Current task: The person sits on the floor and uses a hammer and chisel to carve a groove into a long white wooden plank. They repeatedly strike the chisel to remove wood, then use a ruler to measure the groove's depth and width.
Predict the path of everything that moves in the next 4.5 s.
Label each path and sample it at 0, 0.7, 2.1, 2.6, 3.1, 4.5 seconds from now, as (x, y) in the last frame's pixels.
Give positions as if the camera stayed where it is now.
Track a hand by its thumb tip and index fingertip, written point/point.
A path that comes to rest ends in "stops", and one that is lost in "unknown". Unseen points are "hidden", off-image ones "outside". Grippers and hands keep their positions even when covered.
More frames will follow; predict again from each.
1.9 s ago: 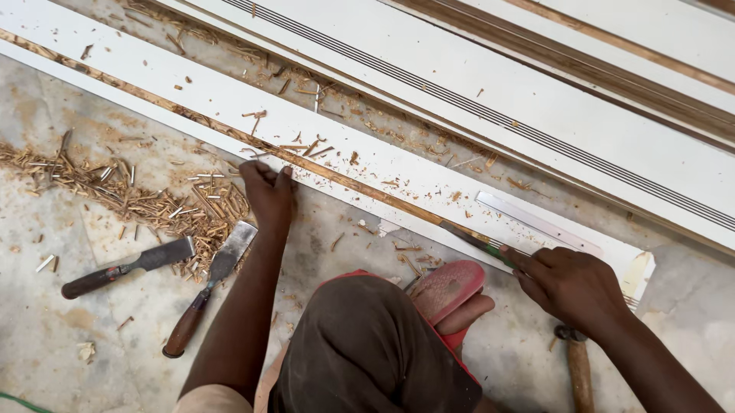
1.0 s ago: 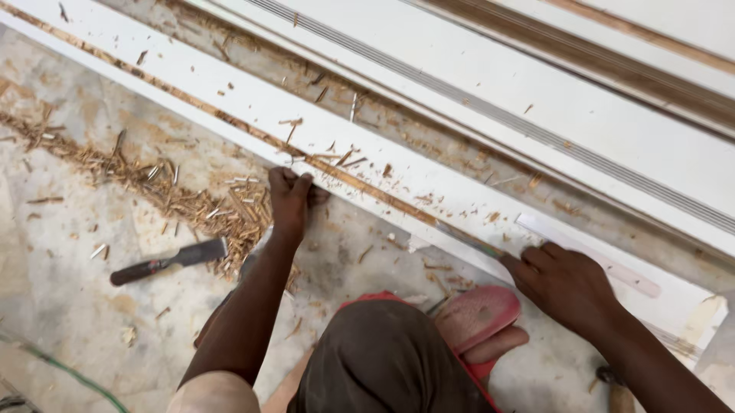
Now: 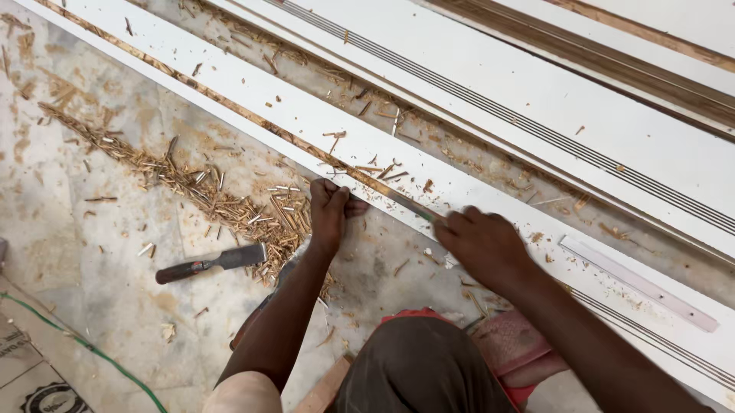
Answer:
narrow green chisel with white-wrapped handle: (438, 221) (394, 187) (566, 279) (541, 276) (504, 246) (531, 267)
left hand: (341, 189)/(333, 188) (357, 191)/(348, 190) (432, 176)/(428, 158) (429, 164)/(427, 143) (421, 164)/(424, 144) (422, 167)/(430, 150)
right hand: (460, 247)/(444, 230) (397, 203)/(393, 194) (587, 293)/(578, 273) (563, 298)/(545, 275) (530, 267)/(510, 248) (552, 285)/(533, 267)

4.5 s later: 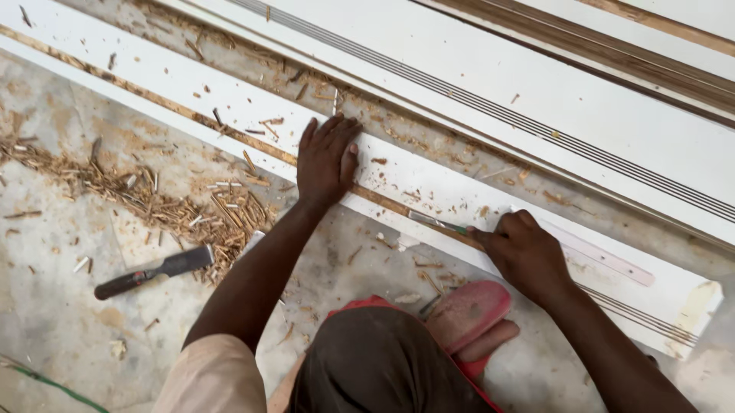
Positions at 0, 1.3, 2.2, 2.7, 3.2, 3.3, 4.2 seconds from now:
narrow green chisel with white-wrapped handle: (469, 232) (390, 159) (402, 174) (418, 168) (428, 173) (430, 171) (408, 170)
ball-peen hammer with wooden handle: (647, 360) (647, 360) outside (422, 286) (474, 301) (529, 321) (463, 339)
left hand: (351, 144)/(358, 125) (403, 153)/(397, 140) (423, 171)/(415, 163) (445, 173)/(441, 180) (450, 177)/(442, 153) (455, 174)/(453, 162) (401, 151)/(410, 153)
right hand: (489, 246)/(470, 231) (526, 194)/(534, 160) outside (394, 296)/(421, 227) (375, 271)/(400, 219) (400, 277)/(420, 219) (381, 306)/(411, 225)

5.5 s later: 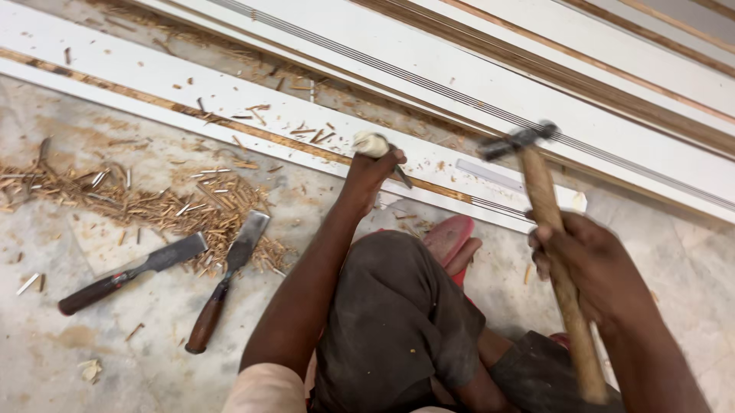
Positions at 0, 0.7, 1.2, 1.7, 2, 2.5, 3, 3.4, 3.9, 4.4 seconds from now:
narrow green chisel with white-wrapped handle: (385, 158) (467, 153) (465, 160) (419, 131) (420, 99) (453, 148) (455, 160) (453, 165) (455, 168) (448, 173)
ball-peen hammer with wooden handle: (556, 252) (532, 319) (536, 308) (552, 305) (532, 305) (520, 304) (536, 297) (574, 278) (565, 269) (500, 281)
left hand: (396, 155)/(395, 149) (475, 170)/(478, 152) (465, 172)/(472, 167) (443, 152)/(432, 139) (445, 113)/(439, 102) (456, 162)/(456, 152) (458, 173)/(455, 160) (453, 176)/(453, 164) (451, 178)/(452, 168) (448, 183)/(449, 172)
right hand: (541, 228)/(532, 221) (540, 302)/(520, 291) (538, 302)/(521, 293) (539, 300)/(536, 293) (523, 300)/(518, 291) (511, 302)/(507, 292) (525, 299)/(519, 286) (563, 292)/(549, 277) (546, 280)/(539, 274) (489, 277)/(486, 281)

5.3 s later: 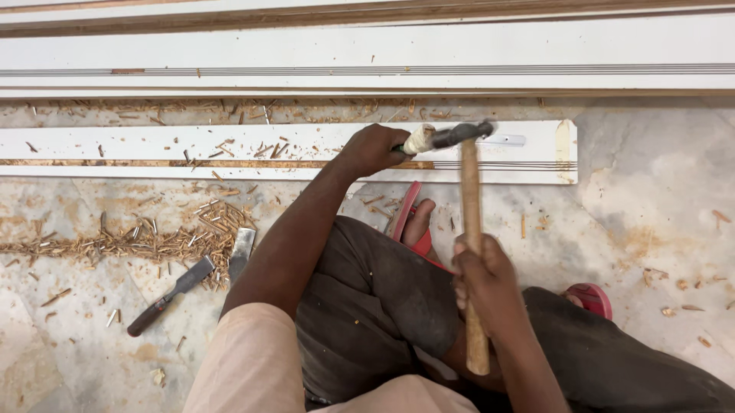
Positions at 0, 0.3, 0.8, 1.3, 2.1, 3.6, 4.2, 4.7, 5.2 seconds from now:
narrow green chisel with white-wrapped handle: (405, 147) (409, 149) (395, 143) (402, 144) (409, 152) (407, 152) (367, 135) (400, 146) (403, 147)
ball-peen hammer with wooden handle: (473, 247) (457, 246) (540, 236) (454, 239) (494, 237) (486, 245) (516, 238) (528, 243) (564, 237)
left hand: (407, 157)/(409, 146) (404, 162)/(408, 152) (402, 156)/(398, 149) (405, 156)/(407, 146) (408, 163)/(411, 153) (404, 164)/(408, 153) (372, 146)/(368, 135) (402, 157)/(401, 147) (403, 159)/(405, 148)
right hand: (458, 249)/(458, 254) (441, 248)/(440, 246) (525, 237)/(521, 238) (451, 240)/(454, 239) (473, 243)/(475, 244) (478, 246)/(476, 244) (495, 242)/(494, 241) (515, 242)/(509, 246) (535, 248)/(532, 245)

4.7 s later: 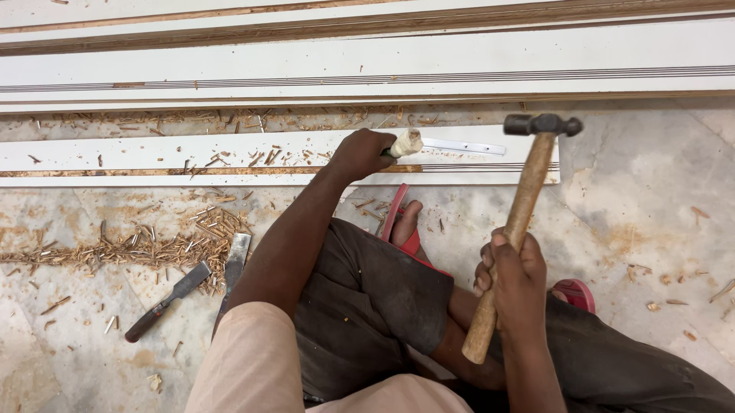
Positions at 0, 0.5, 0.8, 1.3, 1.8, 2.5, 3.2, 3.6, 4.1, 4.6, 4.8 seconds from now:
narrow green chisel with white-wrapped handle: (393, 150) (395, 150) (377, 163) (394, 143) (397, 144) (404, 149) (416, 154) (381, 154) (403, 152) (374, 167) (378, 145)
ball-peen hammer with wooden handle: (513, 237) (546, 230) (442, 257) (497, 244) (481, 244) (447, 246) (522, 228) (460, 255) (514, 240) (436, 271) (475, 241)
left hand: (395, 161)/(394, 151) (396, 162)/(398, 151) (376, 167)/(376, 162) (400, 155)/(397, 142) (402, 156)/(404, 140) (407, 160)/(406, 151) (412, 167)/(411, 157) (384, 168)/(382, 159) (406, 164)/(405, 154) (375, 171)/(373, 164) (384, 158)/(378, 151)
right hand: (501, 237)/(495, 241) (519, 241)/(517, 239) (430, 246)/(430, 255) (486, 234)/(485, 241) (468, 237)/(468, 244) (431, 244)/(431, 246) (501, 236)/(501, 237) (449, 255)/(446, 257) (495, 245)/(492, 244) (425, 267)/(422, 270) (459, 248)/(460, 249)

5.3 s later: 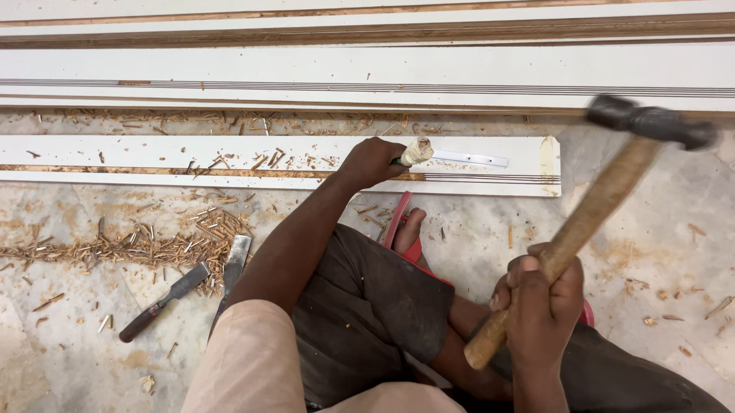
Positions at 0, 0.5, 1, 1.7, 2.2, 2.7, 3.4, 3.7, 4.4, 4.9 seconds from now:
narrow green chisel with white-wrapped handle: (403, 158) (408, 166) (367, 153) (423, 155) (414, 159) (409, 158) (414, 163) (374, 163) (406, 160) (406, 162)
ball-peen hammer with wooden handle: (568, 239) (502, 249) (478, 259) (522, 254) (518, 254) (544, 248) (514, 239) (449, 272) (545, 252) (453, 251)
left hand: (405, 170)/(404, 161) (408, 175)/(409, 164) (368, 163)/(365, 155) (428, 170)/(425, 159) (418, 171)/(416, 161) (410, 171)/(410, 160) (412, 172)/(412, 163) (375, 175)/(373, 166) (407, 172)/(409, 161) (404, 174)/(404, 164)
right hand: (532, 265)/(531, 258) (483, 254)/(483, 255) (467, 259)/(463, 258) (508, 250)/(504, 253) (504, 252)/(499, 254) (520, 259)/(518, 254) (482, 249)/(481, 250) (437, 267)/(435, 267) (525, 256)/(521, 254) (438, 253)/(438, 251)

